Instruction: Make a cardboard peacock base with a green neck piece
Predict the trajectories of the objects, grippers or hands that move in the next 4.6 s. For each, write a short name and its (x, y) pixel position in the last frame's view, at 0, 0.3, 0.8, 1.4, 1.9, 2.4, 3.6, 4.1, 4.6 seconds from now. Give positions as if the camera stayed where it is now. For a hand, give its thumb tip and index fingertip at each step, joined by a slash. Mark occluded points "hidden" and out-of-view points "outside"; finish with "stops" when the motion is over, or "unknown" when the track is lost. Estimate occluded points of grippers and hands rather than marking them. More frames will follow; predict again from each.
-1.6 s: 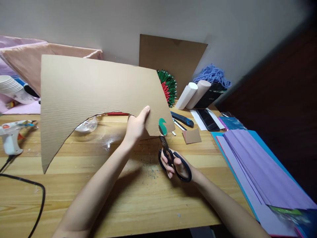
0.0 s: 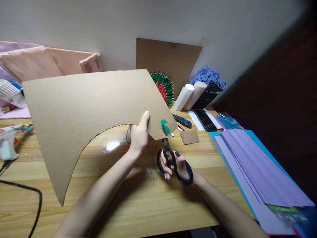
large cardboard sheet with curved cutout: (97, 104) (99, 107) (100, 107) (109, 113) (108, 120) (107, 120) hidden (116, 132) (115, 143)
green neck piece on cardboard backing: (165, 127) (167, 128) (167, 128) (172, 129) (175, 129) (175, 128) hidden (181, 128) (180, 129)
left hand: (149, 113)/(149, 109) (150, 114)/(150, 110) (148, 114)/(150, 111) (152, 117)/(154, 113) stops
right hand: (184, 159)/(165, 164) (185, 157)/(167, 162) (178, 158)/(167, 163) (189, 155)/(167, 163) (184, 155)/(166, 162) (181, 157)/(165, 161) (178, 160)/(160, 164) (182, 151)/(165, 156) (176, 152)/(159, 159)

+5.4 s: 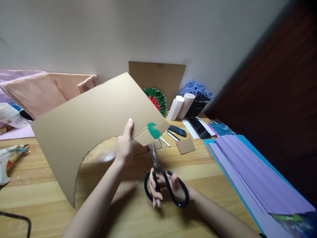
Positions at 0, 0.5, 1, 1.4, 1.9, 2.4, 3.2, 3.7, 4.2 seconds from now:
large cardboard sheet with curved cutout: (97, 118) (107, 104) (121, 105) (92, 96) (112, 99) (100, 97) (116, 104) (119, 104) (120, 105)
black scissors: (160, 176) (178, 150) (174, 157) (162, 171) (163, 173) (167, 168) (163, 167) (161, 170) (161, 172)
green neck piece on cardboard backing: (154, 131) (146, 156) (142, 148) (139, 139) (137, 155) (132, 149) (137, 149) (138, 152) (139, 154)
left hand: (133, 122)/(137, 119) (138, 133)/(138, 128) (136, 122)/(138, 120) (125, 117)/(130, 116) (136, 126)/(138, 123) (128, 122)/(130, 118) (134, 125)/(135, 124) (137, 127)/(139, 126) (138, 129)/(140, 126)
right hand: (181, 177)/(157, 188) (168, 155)/(168, 155) (176, 156)/(165, 164) (178, 173)/(154, 183) (171, 180)/(158, 182) (173, 176)/(163, 175) (164, 171)/(165, 175) (158, 171)/(162, 177) (160, 171)/(161, 181)

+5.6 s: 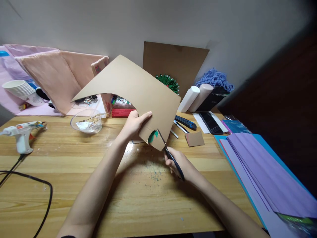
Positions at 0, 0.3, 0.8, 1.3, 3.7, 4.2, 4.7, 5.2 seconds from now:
large cardboard sheet with curved cutout: (133, 85) (118, 85) (129, 84) (91, 55) (188, 11) (188, 20) (169, 58) (166, 75)
black scissors: (169, 155) (184, 144) (199, 144) (192, 139) (163, 131) stops
green neck piece on cardboard backing: (153, 137) (154, 126) (168, 139) (166, 140) (167, 143) stops
red and green peacock model: (168, 85) (168, 85) (168, 85) (168, 85) (168, 85) (160, 90) (160, 91) (164, 91)
left hand: (152, 112)/(153, 112) (143, 102)/(146, 102) (163, 112)/(165, 114) (132, 91)/(135, 92) outside (142, 19)/(148, 21) (143, 44)/(147, 47) (147, 65)/(145, 51)
right hand: (165, 163)/(167, 162) (174, 144)/(174, 148) (177, 142)/(184, 144) (173, 140)/(180, 142) unknown

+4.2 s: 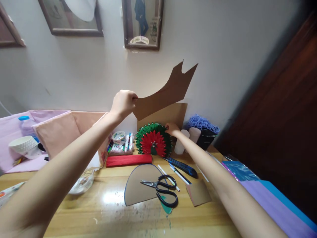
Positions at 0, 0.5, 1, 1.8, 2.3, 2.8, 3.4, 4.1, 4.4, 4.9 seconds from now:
large cardboard sheet with curved cutout: (166, 96) (158, 114) (158, 124) stops
black scissors: (161, 188) (161, 188) (161, 188) (159, 189) (187, 184) (179, 192) (176, 195) (175, 201) (174, 204) (169, 234)
green neck piece on cardboard backing: (167, 206) (167, 206) (167, 206) (167, 206) (166, 201) (165, 201) (166, 195) (161, 192) (152, 185) (138, 191)
red and green peacock model: (153, 141) (153, 141) (158, 138) stops
left hand: (134, 100)/(138, 100) (137, 109)/(140, 110) (141, 120)/(139, 110) (148, 196)/(150, 200) (169, 206)/(161, 196) (166, 208)/(162, 195) (163, 197)/(163, 201) (163, 195)/(161, 195) (156, 186)/(151, 187) (141, 192)/(133, 199)
right hand: (163, 129)/(164, 126) (168, 131)/(166, 130) (171, 127)/(169, 125) (171, 194)/(168, 191) (177, 183)/(177, 182) (176, 201)/(177, 198) (169, 204)/(177, 201) (167, 204)/(171, 200) (177, 203)/(171, 212) outside

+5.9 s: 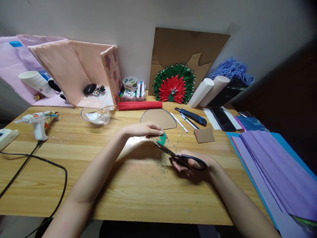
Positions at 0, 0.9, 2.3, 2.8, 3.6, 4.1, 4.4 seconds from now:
black scissors: (179, 158) (179, 151) (179, 149) stops
green neck piece on cardboard backing: (162, 138) (163, 129) (167, 124) stops
left hand: (165, 135)/(164, 141) (164, 124)/(155, 129) (165, 117)/(157, 124) (167, 117)/(158, 124) (167, 117)/(159, 124) (166, 117)/(159, 125) (165, 115)/(159, 123)
right hand: (193, 162)/(181, 172) (186, 155)/(182, 162) (194, 150)/(177, 160) (193, 149)/(175, 159) (191, 150)/(175, 159) (187, 151)/(177, 157) (186, 150)/(176, 157)

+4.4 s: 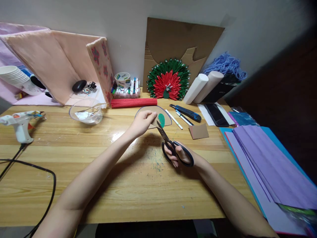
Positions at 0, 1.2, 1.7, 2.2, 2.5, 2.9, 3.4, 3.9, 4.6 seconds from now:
black scissors: (171, 145) (170, 146) (170, 147) (183, 132) (191, 129) (189, 130) (196, 127) (188, 133) (182, 128)
green neck piece on cardboard backing: (161, 120) (160, 118) (161, 119) (161, 112) (172, 123) (174, 125) (172, 129) (170, 134) (163, 118)
left hand: (158, 113)/(153, 121) (158, 111)/(152, 121) (158, 111)/(152, 120) (159, 106)/(159, 113) (171, 121)/(169, 124) (174, 123)/(170, 127) (173, 130)/(171, 128) (172, 131)/(170, 134) (164, 116)/(159, 116)
right hand: (180, 148)/(171, 155) (172, 149)/(171, 154) (175, 150)/(168, 155) (176, 131)/(171, 138) (178, 128)/(177, 129) (173, 133)/(174, 135) (177, 129)/(180, 130) (176, 134)/(180, 133) (178, 130)/(181, 133)

